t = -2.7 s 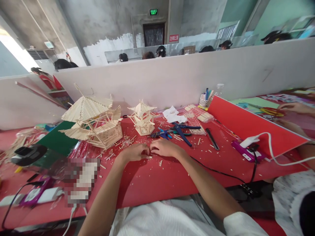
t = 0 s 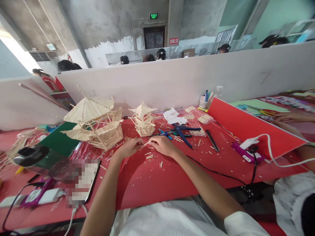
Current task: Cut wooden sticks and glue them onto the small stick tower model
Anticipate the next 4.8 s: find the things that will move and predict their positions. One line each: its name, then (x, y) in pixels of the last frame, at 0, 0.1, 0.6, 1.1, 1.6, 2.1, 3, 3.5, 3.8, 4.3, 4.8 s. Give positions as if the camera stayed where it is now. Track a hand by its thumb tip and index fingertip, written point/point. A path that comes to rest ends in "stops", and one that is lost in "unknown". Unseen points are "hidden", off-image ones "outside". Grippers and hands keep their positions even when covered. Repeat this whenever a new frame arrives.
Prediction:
blue-handled cutting pliers: (184, 132) (184, 132) (184, 132) (184, 132) (180, 130) (181, 130) (154, 148) (153, 149) stops
left hand: (143, 146)/(142, 148) (143, 146)/(142, 148) (143, 143)/(143, 144) (147, 146)/(147, 146) (140, 144)/(144, 138) (144, 142)/(143, 138) (145, 139)/(145, 136) stops
right hand: (149, 143)/(147, 144) (150, 142)/(147, 144) (153, 138)/(150, 138) (150, 143)/(147, 143) (173, 134)/(177, 124) (180, 135)/(185, 126) (159, 153)/(155, 149) (158, 154)/(154, 150) stops

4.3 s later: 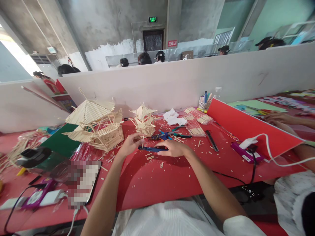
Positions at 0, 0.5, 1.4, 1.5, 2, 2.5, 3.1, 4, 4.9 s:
blue-handled cutting pliers: (153, 149) (152, 149) (149, 151) (149, 151) (148, 151) (147, 150) (146, 150) (147, 151) (151, 148)
long thin wooden stick: (143, 141) (143, 141) (139, 141) (139, 141) (139, 141) (138, 141) (137, 141) (136, 141) (140, 142)
left hand: (146, 140)/(146, 137) (146, 140)/(145, 137) (141, 140)/(142, 139) (141, 140)/(142, 139) (140, 140)/(142, 138) (139, 140)/(141, 137) (138, 140)/(140, 138) (137, 139)/(138, 137) (143, 140)/(139, 139)
right hand: (158, 154)/(153, 151) (157, 154)/(153, 151) (149, 153)/(154, 153) (148, 154)/(154, 153) (148, 154)/(154, 153) (147, 152)/(153, 152) (144, 151)/(153, 153) (146, 152)/(156, 152) (151, 150)/(159, 150)

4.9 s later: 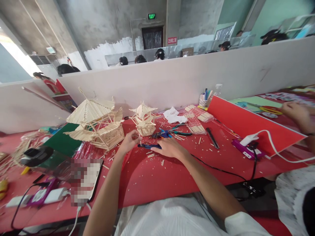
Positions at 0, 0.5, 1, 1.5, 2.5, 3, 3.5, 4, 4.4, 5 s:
blue-handled cutting pliers: (151, 146) (150, 147) (150, 148) (150, 148) (150, 148) (147, 148) (150, 147) (150, 147) (151, 147) (162, 131)
left hand: (143, 138)/(140, 138) (143, 139)/(140, 139) (143, 141)/(141, 139) (144, 140)/(141, 139) (144, 139)/(141, 138) (139, 139)/(139, 138) (141, 139)/(140, 138) (142, 140)/(141, 139) (140, 137)/(141, 134) (149, 153)/(148, 155)
right hand: (151, 149)/(160, 148) (151, 149)/(160, 149) (151, 149)/(161, 153) (150, 149)/(161, 153) (150, 149)/(160, 151) (147, 150)/(156, 150) (150, 150)/(159, 149) (150, 149)/(159, 150) (152, 149)/(160, 150) (159, 139)/(162, 139)

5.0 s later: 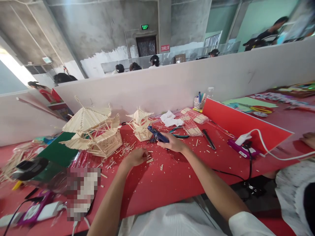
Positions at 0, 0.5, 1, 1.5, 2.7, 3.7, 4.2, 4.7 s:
blue-handled cutting pliers: (159, 135) (160, 132) (156, 134) (156, 134) (155, 135) (153, 138) (153, 139) (152, 140)
short wooden stick: (149, 155) (148, 151) (149, 145) (150, 143) (150, 142) (151, 146) stops
left hand: (147, 158)/(147, 160) (148, 152)/(148, 153) (152, 148)/(151, 148) (153, 146)/(151, 144) (151, 147)/(150, 145) (154, 150)/(152, 149) stops
right hand: (157, 144)/(159, 143) (156, 140)/(158, 142) (151, 143)/(153, 142) (151, 143)/(153, 142) (151, 143)/(153, 142) (152, 146)/(153, 143) stops

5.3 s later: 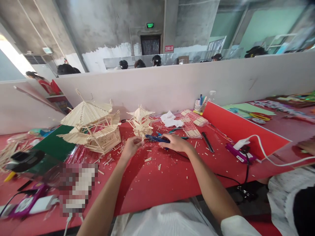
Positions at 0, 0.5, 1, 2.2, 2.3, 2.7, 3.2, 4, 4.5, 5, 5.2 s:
blue-handled cutting pliers: (158, 139) (157, 140) (156, 141) (157, 140) (155, 141) (154, 143) stops
left hand: (146, 143)/(143, 143) (145, 142)/(142, 140) (146, 143)/(141, 138) (147, 144)/(142, 138) (148, 144)/(142, 138) (148, 147)/(143, 139) (147, 147)/(143, 140) (148, 148)/(143, 140) (143, 150)/(143, 142) unknown
right hand: (159, 144)/(160, 142) (157, 146)/(160, 144) (155, 146)/(161, 145) (155, 145)/(159, 144) (155, 145)/(159, 145) (154, 147)/(158, 148) (154, 147)/(158, 148) (153, 148)/(159, 148) (152, 147)/(159, 147) (152, 147)/(160, 147) (153, 147)/(161, 146)

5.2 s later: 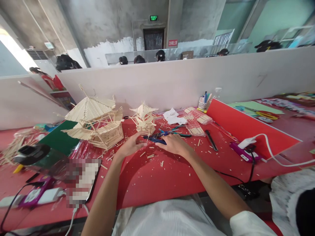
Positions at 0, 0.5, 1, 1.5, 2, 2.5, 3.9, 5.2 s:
blue-handled cutting pliers: (156, 140) (155, 141) (156, 140) (169, 130) (177, 129) (178, 132) (188, 135) (188, 135)
left hand: (147, 145)/(149, 134) (149, 145)/(151, 140) (148, 144)/(148, 138) (140, 151)/(144, 151) (142, 156)/(145, 154) (145, 156)/(146, 156) (149, 157)/(155, 157) (150, 158)/(149, 159)
right hand: (156, 143)/(164, 143) (156, 144)/(162, 145) (157, 143)/(164, 142) (168, 132)/(175, 132) (175, 132)/(184, 131) (174, 135)/(182, 131) (159, 150)/(158, 152) (153, 157)/(152, 157)

